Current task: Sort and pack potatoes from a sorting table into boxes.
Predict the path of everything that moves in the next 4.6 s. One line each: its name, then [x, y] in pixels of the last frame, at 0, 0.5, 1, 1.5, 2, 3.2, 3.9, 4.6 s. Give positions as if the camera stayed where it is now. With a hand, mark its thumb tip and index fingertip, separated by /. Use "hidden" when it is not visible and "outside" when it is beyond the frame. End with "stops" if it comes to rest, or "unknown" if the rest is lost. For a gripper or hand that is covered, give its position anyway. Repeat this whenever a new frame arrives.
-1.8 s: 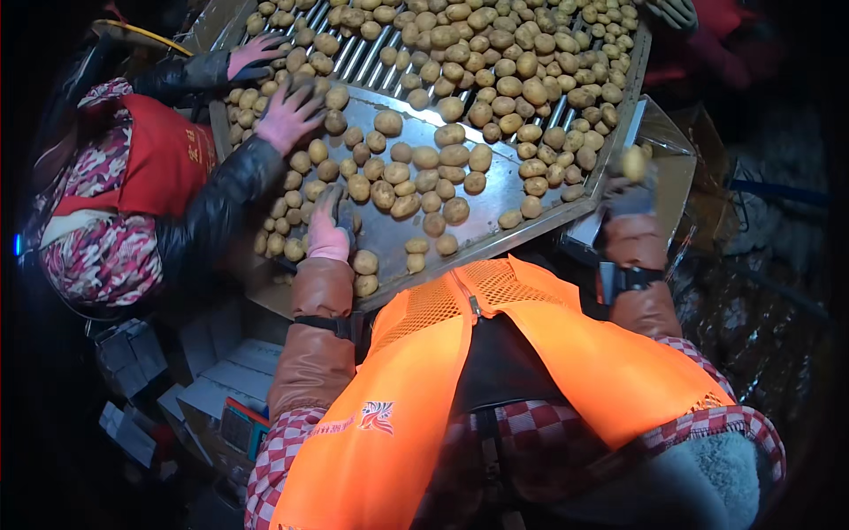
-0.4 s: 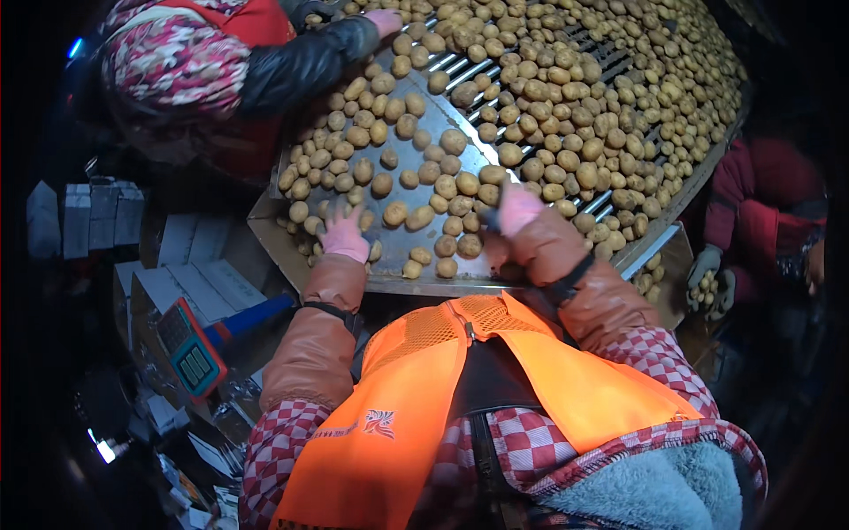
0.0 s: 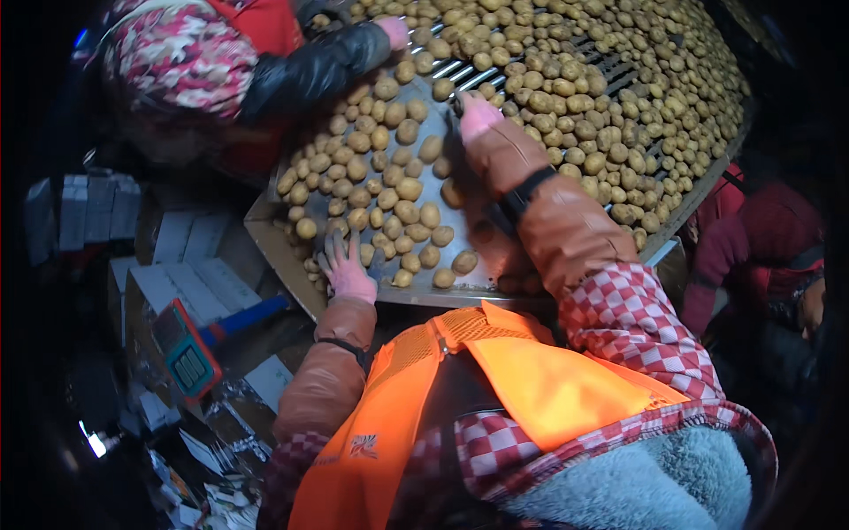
plastic-lined cardboard box of potatoes: [285, 252] [285, 252] [285, 252] [285, 252] [249, 281] [262, 273] [269, 269] [273, 260]
left hand: [370, 268]/[354, 231] [370, 266]/[358, 231] [366, 264]/[354, 228] [351, 272]/[339, 255] [319, 281]/[307, 282] [295, 308]/[293, 310] [329, 262]/[322, 252] [322, 237]/[319, 235]
right hand: [461, 117]/[456, 98] [501, 150]/[488, 145] [648, 283]/[650, 287] [418, 277]/[413, 266] [383, 318]/[392, 316] [387, 296]/[392, 296] stops

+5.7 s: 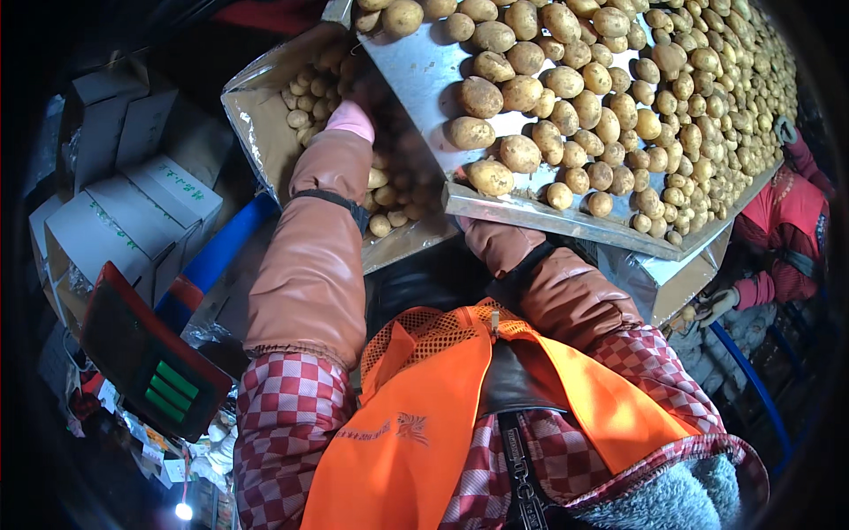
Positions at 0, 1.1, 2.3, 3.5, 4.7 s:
plastic-lined cardboard box of potatoes: [348, 148] [341, 143] [327, 150] [335, 152] [338, 161]
left hand: [373, 102]/[353, 95] [381, 168]/[355, 161] [295, 221]/[288, 234] [324, 154]/[320, 132] [298, 192]/[271, 179]
right hand: [479, 214]/[474, 215] [481, 209]/[474, 211] [425, 176]/[423, 160] [475, 219]/[470, 200] [472, 223]/[469, 204]

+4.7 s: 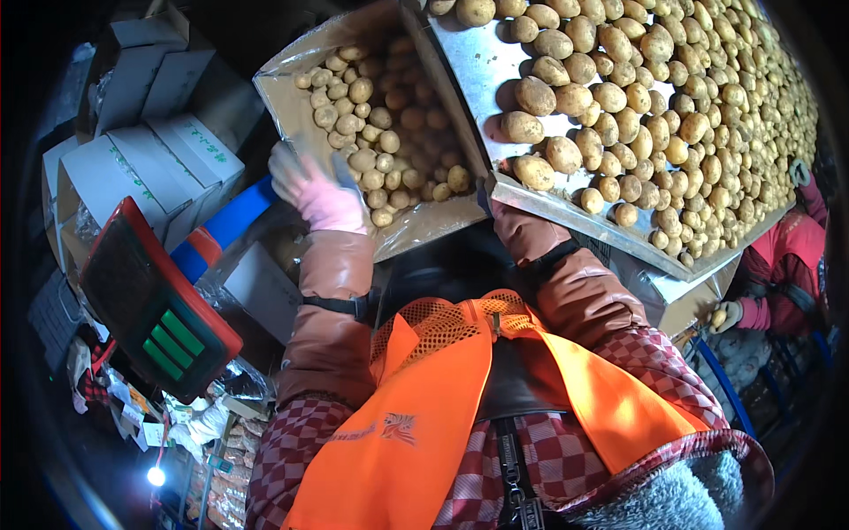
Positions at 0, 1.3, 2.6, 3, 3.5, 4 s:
plastic-lined cardboard box of potatoes: [378, 139] [373, 118] [369, 113] stops
handful of large potatoes: hidden hidden [557, 219] [651, 227] [712, 210] hidden
left hand: [334, 162]/[309, 145] [448, 181]/[450, 166] [521, 196]/[522, 166] [535, 103]/[513, 64] [534, 109]/[514, 75] [543, 113]/[524, 80]
right hand: [501, 218]/[501, 200] [518, 244]/[520, 226] [592, 185]/[545, 183] [670, 221]/[657, 185] [722, 199]/[721, 186] [618, 185]/[607, 152]

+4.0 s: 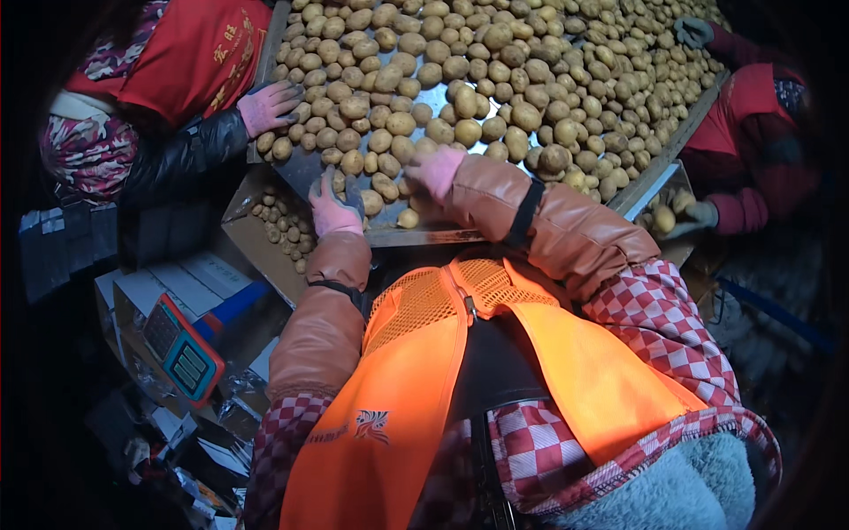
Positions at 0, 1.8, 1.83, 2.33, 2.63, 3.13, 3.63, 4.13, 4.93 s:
handful of yellow potatoes: hidden [515, 176] [510, 180] hidden hidden hidden hidden [471, 132] [489, 130]
left hand: [353, 180]/[332, 167] [436, 197]/[446, 182] [436, 196]/[446, 181] [310, 204]/[281, 181] [371, 220]/[378, 192] [388, 157]/[384, 147] [390, 142]/[369, 132] [406, 99]/[390, 78] [386, 92]/[375, 89]
right hand: [439, 194]/[415, 175] [504, 186]/[497, 177] [497, 197]/[493, 183] [461, 220]/[461, 218] [471, 193]/[472, 190] [406, 126]/[394, 102] [437, 134]/[425, 120] [458, 148]/[446, 114] [496, 100]/[465, 100]

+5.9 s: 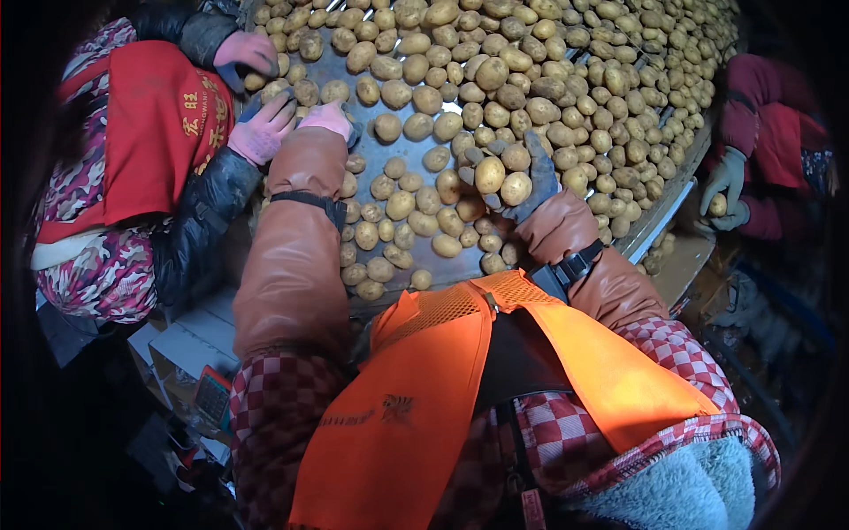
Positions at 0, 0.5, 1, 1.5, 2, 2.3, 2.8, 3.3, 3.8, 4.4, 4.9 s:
handful of yellow potatoes: [503, 176] [535, 204] [539, 222] [323, 323] hidden hidden hidden hidden hidden hidden hidden
handful of small potatoes: hidden hidden hidden hidden hidden hidden hidden hidden hidden [442, 159] [306, 337]
handful of potatoes: hidden hidden hidden hidden hidden hidden hidden hidden [587, 179] [573, 180] [323, 334]
left hand: [340, 118]/[338, 102] [442, 160]/[436, 141] [422, 150]/[419, 134] [295, 290]/[280, 279] [437, 167]/[455, 139] [488, 144]/[486, 117] [482, 145]/[469, 110] [460, 153]/[462, 124] [489, 175]/[486, 150] [470, 169]/[453, 155] [319, 323]/[307, 306]
right hand: [528, 160]/[501, 155] [562, 174]/[527, 158] [568, 184]/[519, 182] [333, 282]/[331, 280] [515, 233]/[507, 212] [552, 236]/[542, 218] [564, 199]/[559, 184] [551, 157]/[564, 118] [583, 159]/[578, 150] [568, 144]/[558, 145] [339, 334]/[327, 294]

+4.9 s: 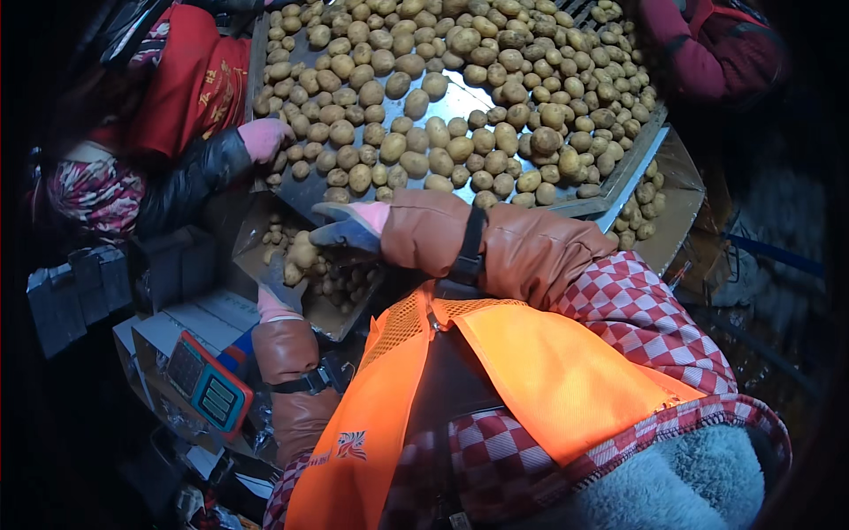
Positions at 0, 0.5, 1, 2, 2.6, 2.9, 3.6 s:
handful of small potatoes: hidden hidden [436, 133] hidden hidden hidden [478, 106]
left hand: [307, 255]/[298, 242] [457, 131]/[465, 116] [446, 133]/[439, 124] [518, 111]/[534, 92] [535, 106]/[552, 103] [531, 114]/[533, 108] [491, 106]/[485, 90]
right hand: [323, 245]/[317, 211] [505, 202]/[500, 187] [512, 139]/[515, 104] [580, 131]/[584, 123] [588, 100]/[581, 97] [592, 98]/[589, 92] [555, 73]/[546, 60]

